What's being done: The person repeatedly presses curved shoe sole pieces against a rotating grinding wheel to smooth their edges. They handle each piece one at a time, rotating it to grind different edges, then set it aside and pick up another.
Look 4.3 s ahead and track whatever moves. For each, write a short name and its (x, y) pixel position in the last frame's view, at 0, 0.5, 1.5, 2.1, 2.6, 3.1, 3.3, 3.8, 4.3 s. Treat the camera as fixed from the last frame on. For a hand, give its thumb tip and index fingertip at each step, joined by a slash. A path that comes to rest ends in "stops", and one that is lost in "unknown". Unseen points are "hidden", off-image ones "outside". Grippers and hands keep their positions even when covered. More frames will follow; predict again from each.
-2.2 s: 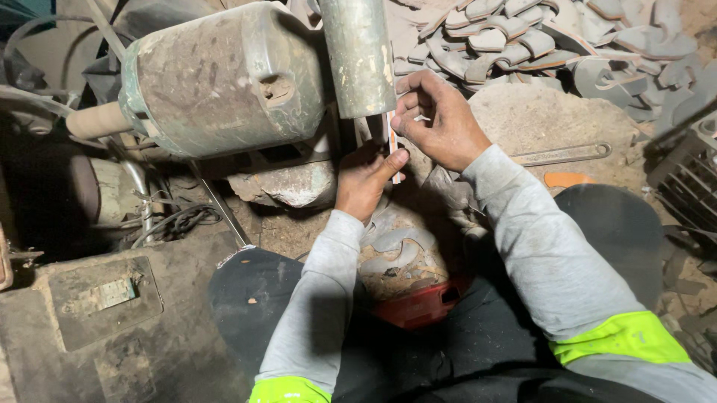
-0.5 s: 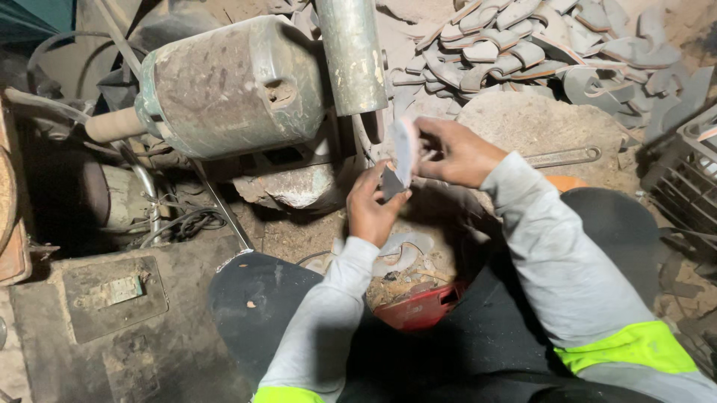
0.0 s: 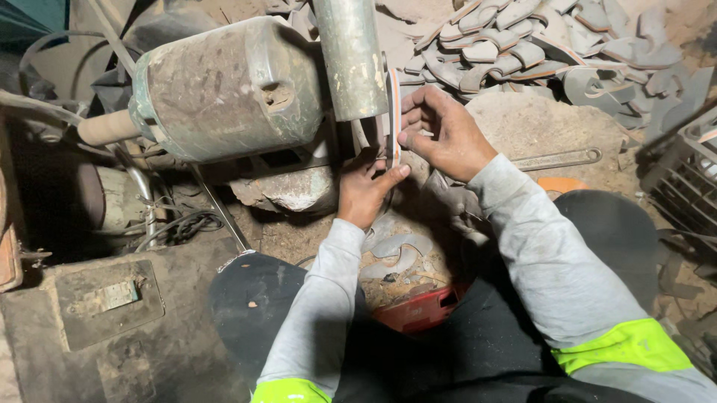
curved grey shoe sole piece: (394, 114) (386, 136) (423, 163) (407, 133) (389, 138) (397, 136) (395, 123) (387, 143) (395, 178)
left hand: (406, 171)/(397, 146) (399, 159)/(393, 138) (420, 207)/(405, 174) (418, 180)/(400, 147) (399, 172)/(398, 147) (403, 182)/(386, 149) (398, 175)/(398, 152) (394, 170)/(396, 148) (407, 210)/(377, 179)
right hand: (402, 140)/(403, 112) (391, 125)/(394, 99) (439, 159)/(421, 131) (415, 143)/(415, 112) (391, 135)/(395, 117) (399, 148)/(402, 120) (393, 136)/(398, 115) (387, 131)/(389, 111) (402, 183)/(401, 167)

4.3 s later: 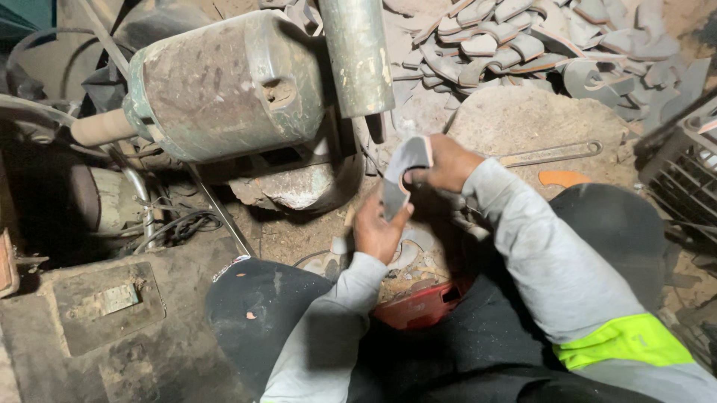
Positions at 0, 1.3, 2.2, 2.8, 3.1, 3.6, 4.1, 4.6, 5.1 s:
curved grey shoe sole piece: (398, 174) (393, 157) (401, 206) (220, 316) (213, 377) (223, 356) (256, 402) hidden hidden
curved grey shoe sole piece: (417, 235) (417, 235) (417, 235) (417, 235) (417, 235) (417, 235) (384, 223) (451, 143) (428, 118)
left hand: (410, 206)/(380, 175) (403, 183)/(409, 165) (364, 213)/(352, 208) (201, 329)/(189, 332) (251, 399)/(257, 390) (257, 382)/(261, 389) outside (456, 245)/(446, 220) (433, 165)/(438, 166)
right hand: (405, 179)/(404, 162) (395, 139)/(402, 126) (432, 188)/(414, 169) (418, 216)/(411, 200) (400, 256)/(398, 234) (385, 242)/(388, 226) (389, 223)/(393, 210) (457, 113)/(460, 102) (432, 107)/(427, 90)

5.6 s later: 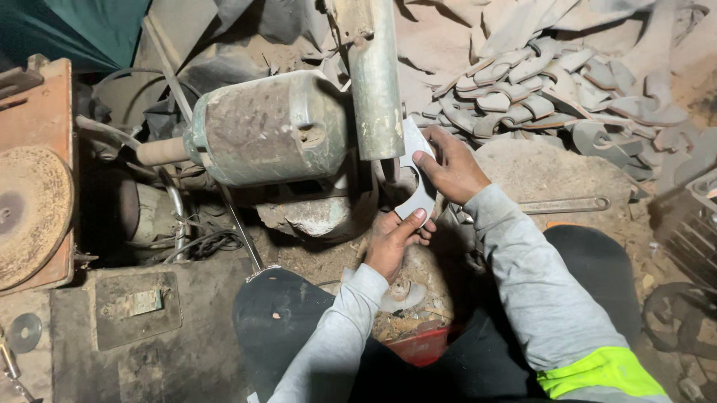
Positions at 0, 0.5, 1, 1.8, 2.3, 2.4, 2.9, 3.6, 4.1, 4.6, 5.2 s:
curved grey shoe sole piece: (419, 174) (417, 172) (419, 177) (431, 173) (433, 175) (431, 175) (429, 178) (421, 193) (420, 178) (422, 191) (420, 186)
left hand: (420, 212)/(430, 217) (418, 213)/(433, 217) (424, 221)/(432, 222) (483, 216)/(482, 229) (479, 214)/(481, 219) (468, 217)/(474, 221) (439, 229)/(413, 196) (453, 216)/(462, 214) (444, 197)/(455, 194) (448, 218)/(459, 213) (447, 211)/(459, 209)
right hand: (416, 156)/(417, 143) (415, 157)/(418, 140) (416, 162)/(422, 151) (425, 163)/(425, 154) (425, 155)/(427, 145) (424, 153)/(426, 143) (426, 172)/(438, 151) (421, 162)/(429, 165) (417, 142)/(423, 145) (417, 159)/(425, 162) (416, 159)/(423, 155)

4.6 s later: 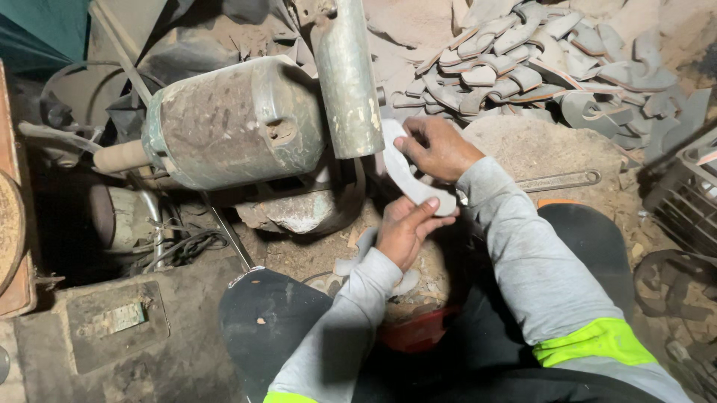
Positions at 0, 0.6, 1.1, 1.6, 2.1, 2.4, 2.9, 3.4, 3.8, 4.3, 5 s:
curved grey shoe sole piece: (406, 177) (403, 173) (404, 170) (410, 197) (432, 165) (422, 159) (426, 180) (419, 159) (423, 178) (419, 165) (415, 164)
left hand: (433, 204)/(444, 198) (431, 198)/(444, 195) (432, 196)/(447, 193) (408, 213)/(403, 212) (448, 209)/(453, 211) (462, 200)/(468, 211) (452, 214)/(444, 214) (463, 202)/(465, 215) (455, 213)/(450, 212) (457, 205)/(459, 212) (461, 202)/(457, 189)
right hand: (397, 145)/(406, 147) (396, 146)/(403, 140) (393, 141)/(398, 130) (428, 196)/(415, 162) (417, 146)/(418, 150) (406, 138)/(408, 134) (420, 154)/(421, 139) (405, 137)/(410, 137) (413, 154)/(412, 153) (408, 141)/(411, 141) (420, 163)/(430, 154)

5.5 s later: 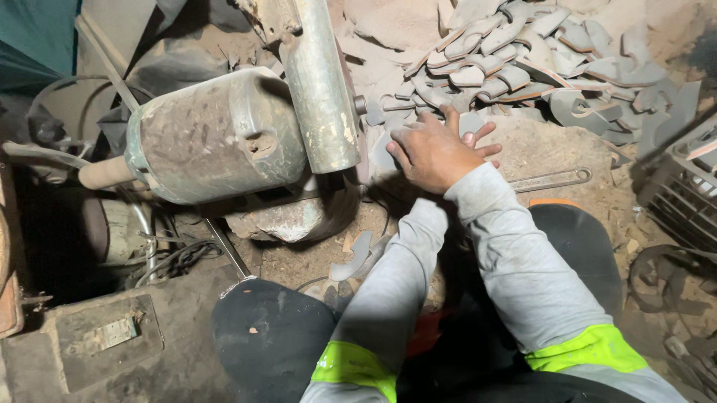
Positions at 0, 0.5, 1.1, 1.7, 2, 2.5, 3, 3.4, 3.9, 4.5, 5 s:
curved grey shoe sole piece: (431, 134) (422, 134) (382, 142) (381, 123) (381, 150) (405, 164) (384, 148) (381, 140) (395, 178) (386, 195) (400, 175)
left hand: (478, 127)/(476, 104) (475, 165)/(466, 132) (409, 190)/(414, 191) (397, 174)/(397, 173) (422, 194)/(423, 200) (422, 205)/(418, 204) (409, 183)/(418, 185) (404, 174)/(411, 176) (448, 201)/(452, 208) (389, 231)/(386, 226) (408, 221)/(405, 217)
right hand: (392, 149)/(405, 147) (390, 138)/(405, 139) (384, 143)/(390, 138) (375, 121)/(387, 118) (382, 150)/(392, 141) (411, 157)/(412, 165) (380, 135)/(393, 140) (379, 123)/(390, 130) (389, 168)/(403, 168) (418, 178)/(414, 173) (409, 152)/(403, 136)

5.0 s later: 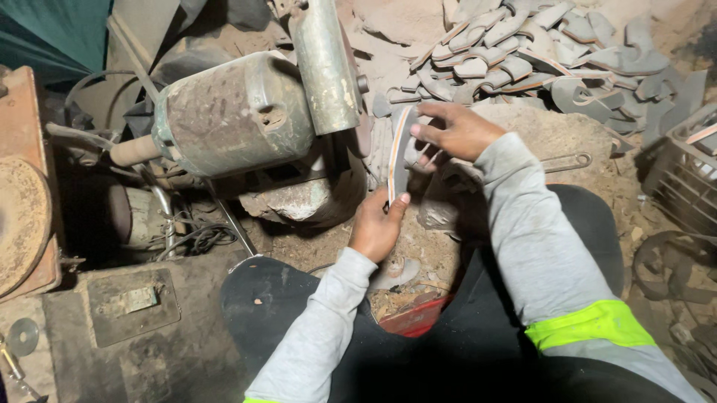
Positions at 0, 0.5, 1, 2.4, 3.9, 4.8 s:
curved grey shoe sole piece: (400, 153) (387, 143) (384, 127) (376, 130) (383, 175) (394, 176)
left hand: (407, 197)/(405, 194) (407, 174)/(417, 181) (402, 154)/(414, 159) (394, 168)/(388, 162) (406, 216)/(391, 192) (400, 212)/(377, 183)
right hand: (408, 130)/(403, 116) (390, 133)/(392, 104) (385, 112)/(392, 83) (384, 146)/(382, 118) (395, 193)/(389, 170) (403, 186)/(391, 160)

